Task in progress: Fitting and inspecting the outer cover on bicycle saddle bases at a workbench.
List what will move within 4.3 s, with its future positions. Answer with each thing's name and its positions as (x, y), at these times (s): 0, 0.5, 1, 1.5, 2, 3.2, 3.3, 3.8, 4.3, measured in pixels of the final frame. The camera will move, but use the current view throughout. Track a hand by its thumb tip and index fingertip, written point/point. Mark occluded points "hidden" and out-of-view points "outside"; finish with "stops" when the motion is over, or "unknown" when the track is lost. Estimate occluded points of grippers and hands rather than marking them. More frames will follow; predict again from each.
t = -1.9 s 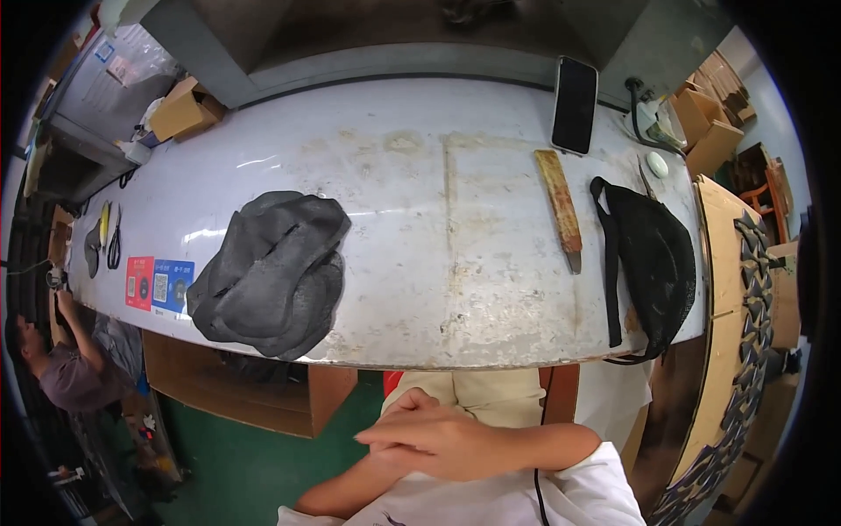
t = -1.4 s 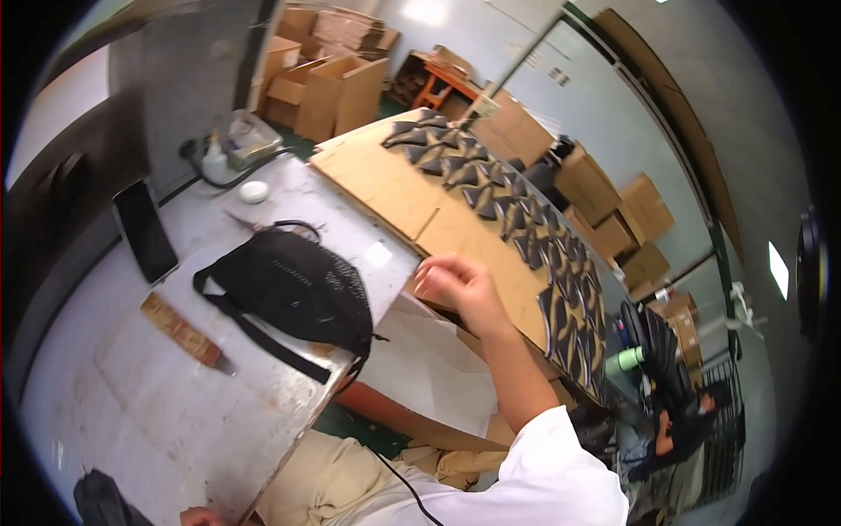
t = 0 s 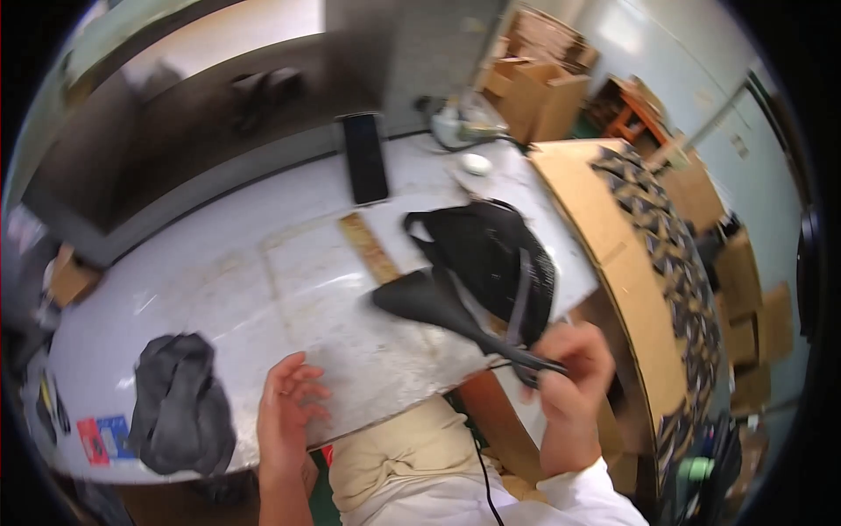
black split saddle base: (460, 316) (335, 409) (325, 423) (345, 362) (333, 416) (302, 420) (293, 428) stops
left hand: (271, 388)/(299, 359) (223, 410)/(268, 393) (258, 449)/(260, 413) (242, 418)/(260, 412) (264, 400)/(267, 405) (163, 375)/(161, 376) (164, 373)/(161, 372) (165, 374)/(160, 375) (124, 422)/(125, 419)
right hand: (546, 375)/(556, 353) (459, 400)/(467, 381) (438, 390)/(430, 351) (406, 495)/(377, 476) (374, 497)/(362, 478) (345, 428)/(334, 408) (279, 431)/(272, 406) (173, 349)/(186, 341) (197, 343)/(205, 338)

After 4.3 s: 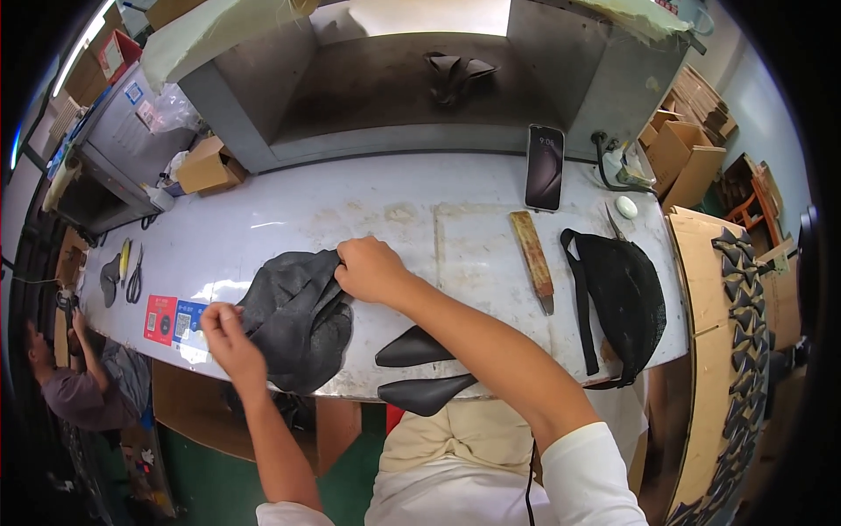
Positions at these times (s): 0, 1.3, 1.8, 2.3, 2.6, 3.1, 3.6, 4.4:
black leather saddle cover: hidden (282, 319) (288, 319) (273, 308) (225, 333) (246, 448) (461, 456) (514, 462)
left hand: (234, 309)/(234, 307) (255, 301)/(255, 303) (270, 288)/(267, 286) (228, 317)/(229, 314) (158, 402)/(157, 381) (245, 452)/(240, 445) (453, 459)/(452, 443) (460, 482)/(467, 469)
right hand: (346, 269)/(354, 269) (333, 262)/(343, 264) (295, 268)/(297, 260) (327, 249)/(328, 241) (339, 251)/(339, 248) (332, 226)/(344, 219) (478, 481)/(484, 468) (594, 432)/(570, 435)

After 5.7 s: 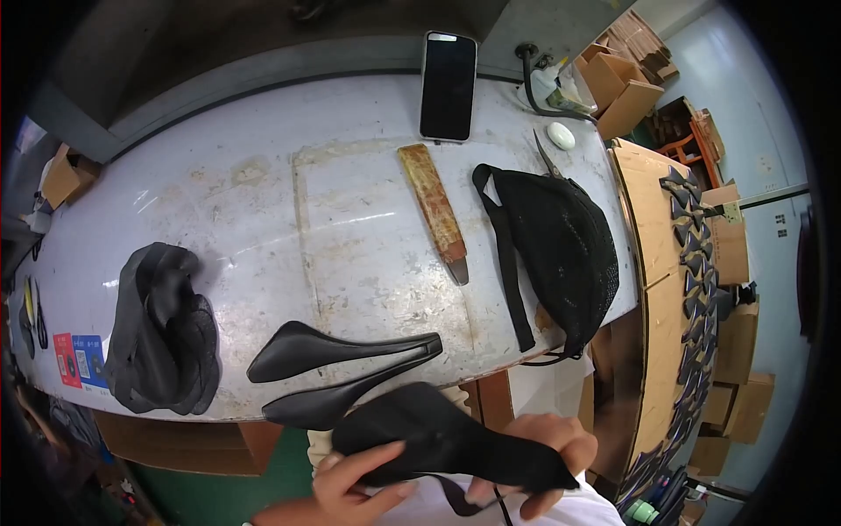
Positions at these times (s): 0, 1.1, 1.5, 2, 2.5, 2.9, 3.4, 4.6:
black split saddle base: (335, 372) hidden hidden (340, 373) (349, 451) (357, 461) (409, 442) (498, 425)
black leather saddle cover: (440, 444) (338, 378) (335, 380) (336, 372) (351, 454) (338, 488) (333, 462) (473, 482)
left hand: (410, 493)/(396, 444) (308, 436)/(263, 363) (308, 439)/(263, 367) (307, 421)/(244, 378) (280, 452)/(278, 422) outside (273, 457)/(270, 457) (352, 443)/(360, 436)
right hand: (522, 522)/(531, 497) (440, 349)/(464, 354) (436, 350)/(459, 354) (438, 351)/(441, 335) (437, 339)/(372, 338) (406, 431)/(368, 391) (443, 482)/(461, 446) (444, 429)/(434, 404)

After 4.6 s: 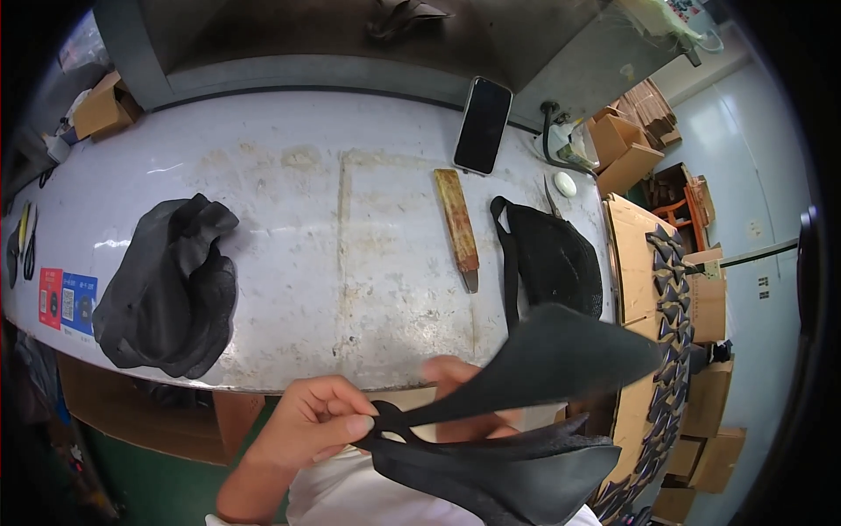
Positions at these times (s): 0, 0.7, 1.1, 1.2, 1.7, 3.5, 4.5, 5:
black split saddle base: (506, 414) (536, 391) (527, 431) (520, 425) (509, 412) (437, 400) (448, 406) (440, 398)
black leather saddle cover: (480, 467) (516, 453) (501, 471) (496, 467) (503, 453) (464, 413) (475, 421) (465, 405)
left hand: (372, 418)/(379, 412) (381, 437)/(386, 427) (393, 457)/(398, 443) (393, 456)/(394, 446) (391, 450)/(399, 439) (389, 391)/(356, 314) (385, 386)/(363, 327) (394, 405)/(359, 339)
right hand: (453, 418)/(445, 394) (431, 447)/(429, 428) (417, 459)/(424, 444) (421, 456)/(421, 445) (427, 453)/(425, 442) (436, 414)/(433, 408) (439, 439)/(431, 411) (431, 428)/(415, 401)

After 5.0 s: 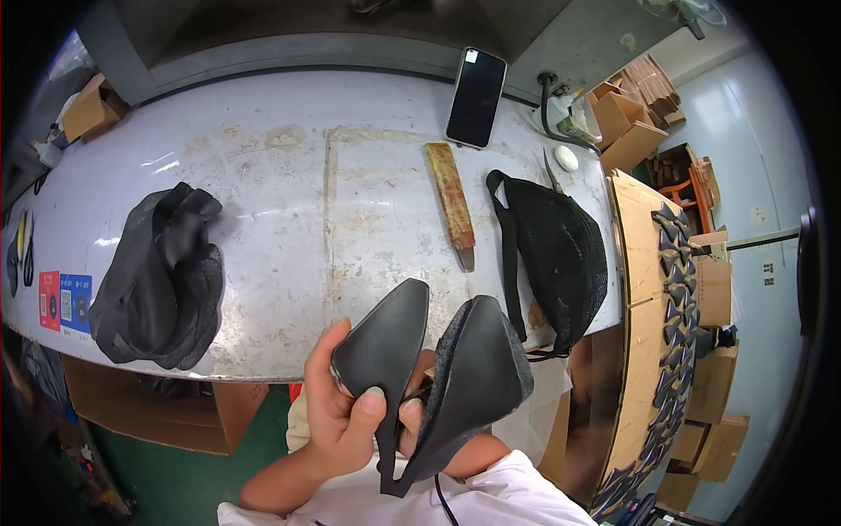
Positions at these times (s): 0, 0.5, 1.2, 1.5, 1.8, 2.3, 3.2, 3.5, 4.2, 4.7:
black split saddle base: (423, 384) (410, 400) (390, 440) (391, 446) (390, 442) (387, 463) (413, 419) (358, 371) (344, 382) (385, 389)
black leather saddle cover: (449, 392) (430, 406) (405, 470) (405, 475) (403, 468) (388, 482) (431, 435) (369, 372) (349, 380) (391, 383)
left hand: (371, 394)/(334, 325) (361, 403)/(338, 331) (341, 439)/(350, 370) (346, 447)/(353, 367) (344, 453)/(356, 364) (395, 451)/(402, 409) (391, 433)/(380, 370) (342, 409)/(249, 317) (303, 407)/(267, 390) (305, 428)/(269, 370)
right hand: (415, 416)/(400, 387) (395, 399)/(392, 387) (418, 433)/(431, 417) (424, 440)/(430, 426) (418, 443)/(424, 426) (397, 457)/(413, 439) (405, 445)/(447, 347) (451, 393)/(424, 390) (405, 390)/(400, 392) (413, 340)/(389, 350)

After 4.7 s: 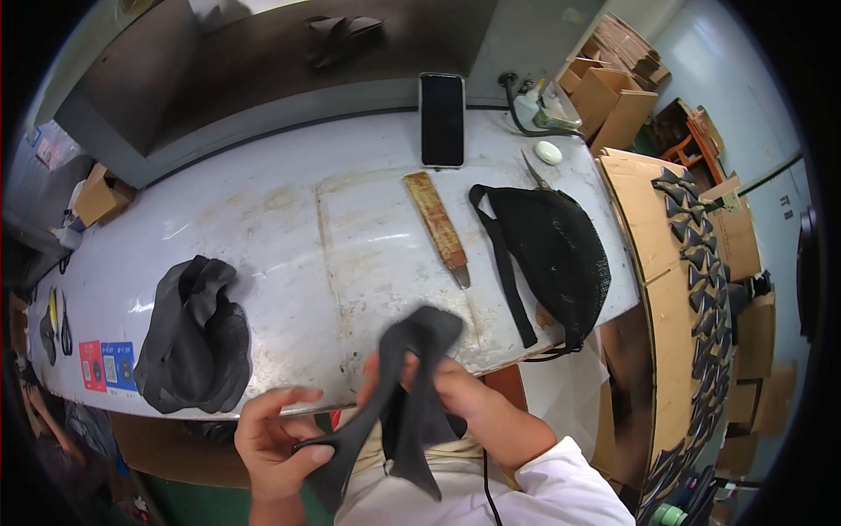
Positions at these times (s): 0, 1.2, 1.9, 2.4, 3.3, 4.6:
black split saddle base: (392, 408) (403, 468) (416, 453) (418, 441) (427, 444) (428, 422)
black leather saddle cover: (397, 401) (407, 465) (420, 450) (421, 439) (430, 441) (431, 417)
left hand: (324, 448)/(288, 402) (391, 474)/(408, 420) (386, 468)/(398, 419) (379, 466)/(387, 420) (386, 470)/(397, 428) (393, 466)/(391, 419)
right hand: (414, 360)/(394, 372) (408, 426)/(414, 421) (417, 439)/(419, 423) (398, 455)/(388, 426) (410, 446)/(403, 430) (430, 378)/(410, 435)

